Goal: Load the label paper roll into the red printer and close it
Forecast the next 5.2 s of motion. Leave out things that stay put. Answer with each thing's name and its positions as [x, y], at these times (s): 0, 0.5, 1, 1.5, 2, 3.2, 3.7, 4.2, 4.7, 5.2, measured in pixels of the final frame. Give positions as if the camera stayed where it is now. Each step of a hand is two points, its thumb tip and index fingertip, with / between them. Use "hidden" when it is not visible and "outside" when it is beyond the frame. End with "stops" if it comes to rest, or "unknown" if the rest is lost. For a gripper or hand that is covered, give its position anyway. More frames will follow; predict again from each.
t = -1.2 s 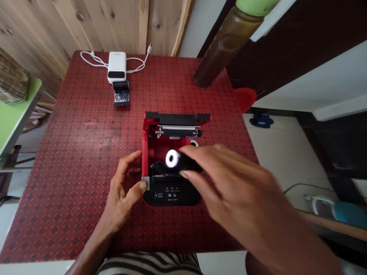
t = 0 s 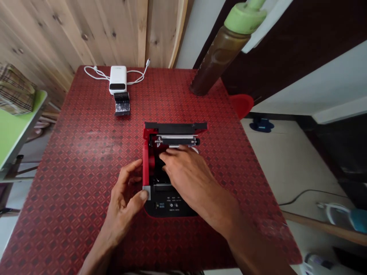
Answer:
black label roll with white end: [162, 163] [164, 166] [166, 167] [170, 161] [170, 161] [170, 161] [170, 161] [170, 161] [161, 159] [174, 166]
left hand: [146, 186]/[143, 161] [146, 186]/[143, 161] [144, 184]/[143, 159] [141, 133]/[144, 141] [153, 168]/[148, 147] [146, 182]/[143, 160] stops
right hand: [163, 161]/[160, 166] [176, 172]/[161, 180] [179, 176]/[175, 188] [194, 191]/[181, 197] [196, 192]/[184, 195] [210, 205]/[198, 192] [216, 196]/[208, 186] [181, 162]/[174, 164] [167, 155]/[158, 157] [181, 167]/[170, 166]

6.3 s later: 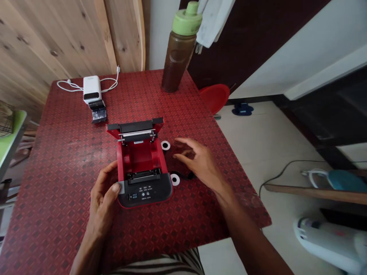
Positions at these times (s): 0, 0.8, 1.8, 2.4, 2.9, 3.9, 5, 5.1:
black label roll with white end: [165, 146] hidden [140, 156] [135, 162] hidden hidden [139, 162] [139, 162]
left hand: [117, 180]/[118, 162] [119, 180]/[120, 162] [118, 180]/[120, 163] [113, 173]/[115, 157] [116, 146]/[117, 146] [118, 181]/[117, 162] [122, 180]/[119, 163] [122, 181]/[119, 163]

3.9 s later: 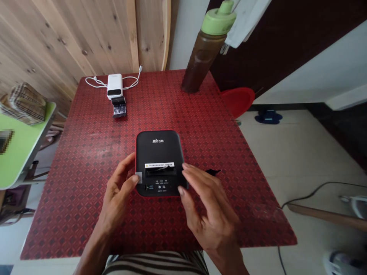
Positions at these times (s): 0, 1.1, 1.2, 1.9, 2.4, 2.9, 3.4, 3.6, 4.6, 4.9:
black label roll with white end: [190, 179] [190, 179] [190, 179] [190, 179] [190, 179] [190, 179] [190, 179] [190, 179] [176, 164] [154, 157]
black label roll with white end: hidden [158, 156] [158, 156] [152, 152] [153, 153] [217, 128] [189, 144] [188, 141] stops
right hand: [182, 186]/[179, 173] [181, 192]/[192, 174] [182, 193]/[193, 174] [156, 150]/[149, 151] [157, 154]/[152, 156] [206, 129]/[214, 127] [186, 149]/[185, 144] [192, 153]/[188, 143] [181, 168]/[169, 160] [161, 157]/[153, 160]

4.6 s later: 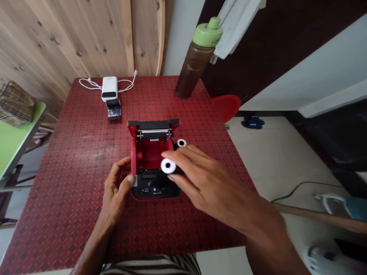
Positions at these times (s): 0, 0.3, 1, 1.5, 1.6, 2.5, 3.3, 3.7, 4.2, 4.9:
black label roll with white end: [170, 167] [149, 159] [149, 157] [148, 159] [149, 159] [149, 160] hidden hidden hidden hidden
left hand: [134, 172]/[134, 158] [133, 172]/[133, 159] [133, 172]/[133, 159] [133, 172]/[133, 159] [132, 172]/[133, 159] [133, 171]/[133, 159] [139, 153]/[133, 143] [139, 161]/[136, 145] [135, 163]/[134, 149] [135, 172]/[134, 154]
right hand: [176, 170]/[164, 163] [156, 160]/[148, 162] [153, 154]/[146, 159] [159, 164]/[152, 172] [159, 164]/[153, 172] [159, 163]/[157, 174] [169, 180]/[161, 181] [164, 178]/[160, 179] [165, 181]/[160, 176] [180, 185]/[181, 171]

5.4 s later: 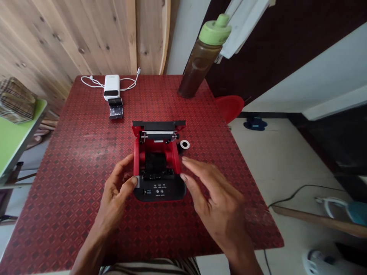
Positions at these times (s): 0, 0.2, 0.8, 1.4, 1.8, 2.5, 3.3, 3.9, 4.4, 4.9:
black label roll with white end: [155, 161] [155, 161] [150, 156] [199, 187] [188, 179] stops
black label roll with white end: [184, 145] [184, 145] [184, 145] [184, 145] [184, 145] [183, 144] [166, 165] [153, 153] [154, 154] [154, 158]
right hand: [184, 174]/[178, 164] [160, 160]/[150, 160] [154, 156]/[149, 160] [199, 191]/[194, 179] [193, 187]/[185, 170] [180, 149]/[181, 146] [172, 169]/[162, 160] [161, 153]/[151, 147] [164, 155]/[155, 153] [159, 157]/[153, 159]

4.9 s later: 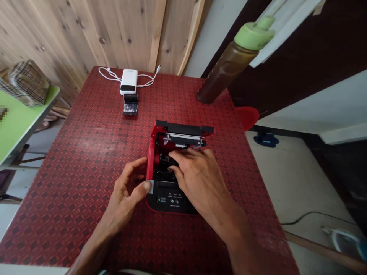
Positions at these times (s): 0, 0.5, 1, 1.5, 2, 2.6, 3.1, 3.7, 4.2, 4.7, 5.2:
black label roll with white end: [167, 161] [167, 162] [169, 165] hidden hidden hidden hidden [173, 166] [166, 162] [165, 159] [241, 149]
left hand: [150, 178]/[149, 160] [151, 177]/[149, 160] [148, 144]/[148, 130] [163, 153]/[158, 133] [160, 168]/[153, 146] [149, 182]/[149, 157] [151, 179]/[151, 157] [147, 180]/[150, 157] [143, 176]/[149, 158] [147, 175]/[151, 158] [147, 175]/[148, 159]
right hand: [174, 162]/[167, 163] [180, 163]/[165, 161] [179, 177]/[169, 182] [190, 209]/[174, 195] [179, 199]/[173, 187] [205, 220]/[208, 207] [206, 217]/[217, 202] [222, 206]/[226, 193] [171, 163]/[165, 165] [170, 160]/[163, 159] [230, 149]/[239, 147]

